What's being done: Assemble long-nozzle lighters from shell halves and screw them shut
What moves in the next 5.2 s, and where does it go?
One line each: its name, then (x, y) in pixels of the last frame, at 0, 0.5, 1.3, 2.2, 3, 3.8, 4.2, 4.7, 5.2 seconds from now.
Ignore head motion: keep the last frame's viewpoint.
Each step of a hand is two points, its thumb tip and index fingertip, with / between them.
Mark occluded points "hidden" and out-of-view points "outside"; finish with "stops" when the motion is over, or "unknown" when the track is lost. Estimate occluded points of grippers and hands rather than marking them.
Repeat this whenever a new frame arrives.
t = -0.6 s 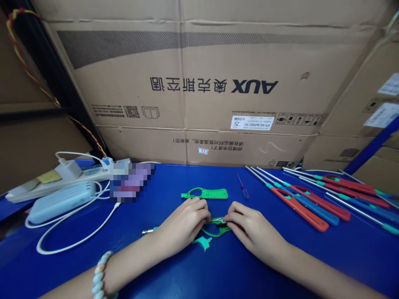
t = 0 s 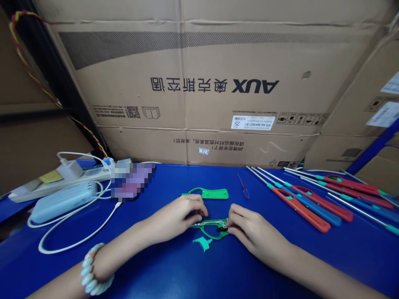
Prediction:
teal plastic trigger: (203, 243) (203, 243) (203, 243) (203, 243) (204, 245) (213, 224) (215, 225) stops
left hand: (202, 216)/(208, 221) (196, 217)/(197, 227) (194, 220)/(199, 227) (177, 185)/(173, 175) (204, 245)/(204, 243) (210, 220)/(214, 224) (213, 223)/(217, 224) (211, 220)/(217, 224) (211, 219)/(218, 223)
right hand: (231, 227)/(228, 234) (231, 226)/(229, 232) (233, 222)/(231, 229) (231, 221)/(233, 229) (234, 223)/(232, 228) (232, 221)/(232, 227) stops

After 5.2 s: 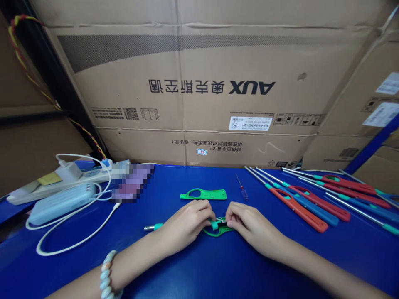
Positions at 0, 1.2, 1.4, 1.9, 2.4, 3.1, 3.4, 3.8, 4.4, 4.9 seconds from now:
green lighter body with metal nozzle: (214, 228) (214, 228) (213, 229) (214, 229) (215, 228) (219, 226) (219, 226) (220, 225) (219, 220) (218, 222)
teal nozzle collar: (158, 227) (158, 226) (158, 227) (159, 227) (159, 226) (158, 227) (158, 227) (158, 227) (165, 207) (160, 218)
left hand: (208, 219)/(216, 224) (211, 215)/(218, 221) (211, 215)/(217, 221) (211, 216)/(219, 225) (211, 217)/(218, 226) (217, 232)/(217, 229) (217, 233)/(216, 231) (214, 235)/(213, 231) (212, 225)/(213, 226) (213, 229)/(213, 228)
right hand: (230, 219)/(231, 226) (228, 220)/(230, 225) (229, 221)/(230, 225) (229, 223)/(232, 227) (228, 223)/(229, 226) (229, 226)/(231, 230) (230, 225)/(229, 228) (230, 230)/(230, 235) (236, 231)/(227, 232) (233, 229)/(224, 231)

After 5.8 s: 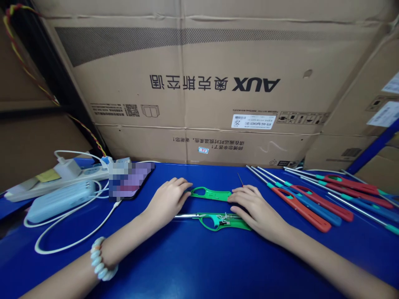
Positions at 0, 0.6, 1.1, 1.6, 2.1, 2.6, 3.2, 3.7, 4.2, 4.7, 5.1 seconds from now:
green shell half cover: (211, 194) (211, 194) (212, 196) (217, 195) (224, 205) (223, 214) (223, 220) (223, 219) (225, 220) (223, 214) (222, 214)
left hand: (190, 192)/(194, 188) (191, 196)/(193, 196) (190, 198)/(194, 198) (194, 191)/(197, 193) (199, 199)/(206, 197) (197, 213)/(201, 213) (194, 217)/(199, 217) (194, 215)/(197, 217) (197, 218)/(196, 220) (200, 216)/(200, 217) (205, 217)/(202, 218)
right hand: (231, 207)/(226, 204) (233, 204)/(228, 204) (235, 204)/(232, 207) (239, 197)/(234, 194) (234, 212)/(226, 204) (237, 220)/(230, 213) (238, 224)/(231, 219) (235, 226)/(229, 218) (236, 228)/(231, 219) (231, 221)/(234, 223) (230, 218)/(236, 223)

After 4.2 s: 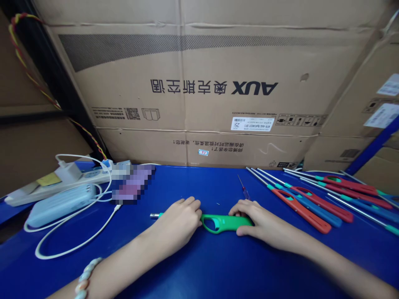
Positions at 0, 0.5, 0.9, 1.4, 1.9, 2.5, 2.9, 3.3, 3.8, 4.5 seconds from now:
green lighter body with metal nozzle: (218, 224) (217, 221) (217, 221) (218, 229) (219, 229) (217, 220) (224, 203) (219, 220) (218, 220) (216, 225)
green shell half cover: (226, 223) (224, 217) (223, 217) (224, 226) (224, 227) (222, 220) (231, 205) (224, 220) (223, 220) (222, 225)
teal nozzle collar: (161, 215) (161, 215) (160, 215) (161, 222) (163, 223) (179, 203) (189, 191) (210, 218) (209, 218) (209, 224)
left hand: (198, 220)/(197, 223) (201, 219)/(201, 220) (206, 220)/(203, 221) (210, 226)/(209, 221) (212, 226)/(211, 224) (212, 226)/(212, 206) (190, 191)/(186, 193) (211, 219)/(205, 224) (209, 219)/(202, 225) (208, 226)/(201, 230)
right hand: (237, 231)/(232, 221) (232, 223)/(235, 225) (231, 221)/(237, 225) (229, 236)/(229, 231) (229, 237)/(228, 232) (232, 226)/(235, 226) (239, 212)/(241, 213) (234, 221)/(235, 227) (227, 228)/(231, 225) (228, 228)/(229, 222)

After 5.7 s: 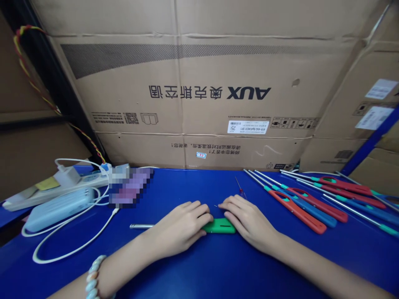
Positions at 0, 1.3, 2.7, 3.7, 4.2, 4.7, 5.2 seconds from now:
green lighter body with metal nozzle: (206, 226) (200, 226) (203, 232) (203, 228) (203, 228) (206, 232) (211, 240)
green shell half cover: (216, 225) (211, 225) (215, 227) (214, 225) (213, 225) (217, 229) (222, 238)
small red-handled screwdriver: (241, 190) (241, 190) (241, 190) (249, 194) (244, 201) (243, 202) (244, 209)
tiny silver screw: (216, 206) (226, 212) (231, 219) hidden hidden hidden hidden
left hand: (204, 232)/(211, 226) (205, 231)/(220, 222) (213, 236)/(228, 228) (211, 233)/(229, 228) (212, 234)/(230, 228) (213, 237)/(232, 232) (219, 247)/(238, 240)
right hand: (225, 215)/(217, 210) (229, 208)/(229, 215) (232, 214)/(233, 217) (250, 191)/(245, 195) (244, 199)/(241, 205) (242, 198)/(240, 204) (244, 207)/(235, 202)

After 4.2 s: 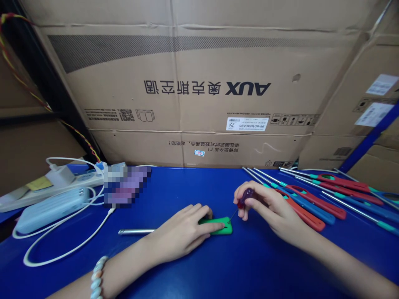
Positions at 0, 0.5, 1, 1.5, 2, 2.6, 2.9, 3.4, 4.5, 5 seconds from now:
green lighter body with metal nozzle: (201, 228) (204, 231) (209, 240) (209, 239) (209, 238) (209, 238) (209, 238) (209, 237) (207, 234) (206, 234)
green shell half cover: (212, 224) (215, 229) (220, 237) (220, 236) (220, 236) (220, 235) (220, 235) (220, 235) (218, 232) (218, 232)
small red-handled screwdriver: (243, 200) (243, 201) (244, 209) (244, 210) (246, 210) (240, 213) (246, 212) (241, 211) stops
left hand: (210, 233)/(229, 227) (212, 237)/(230, 231) (218, 247)/(237, 240) (217, 246)/(236, 239) (216, 245)/(237, 239) (217, 246)/(236, 238) (216, 244)/(236, 237) (216, 245)/(235, 237) (216, 240)/(233, 233) (215, 240)/(233, 233)
right hand: (243, 198)/(240, 204) (241, 197)/(240, 203) (243, 206)/(234, 201) (244, 207)/(229, 194) (244, 207)/(233, 191) (249, 213)/(228, 201) (245, 212)/(236, 201) (246, 211)/(229, 196) (245, 209)/(230, 198) (245, 208)/(232, 197)

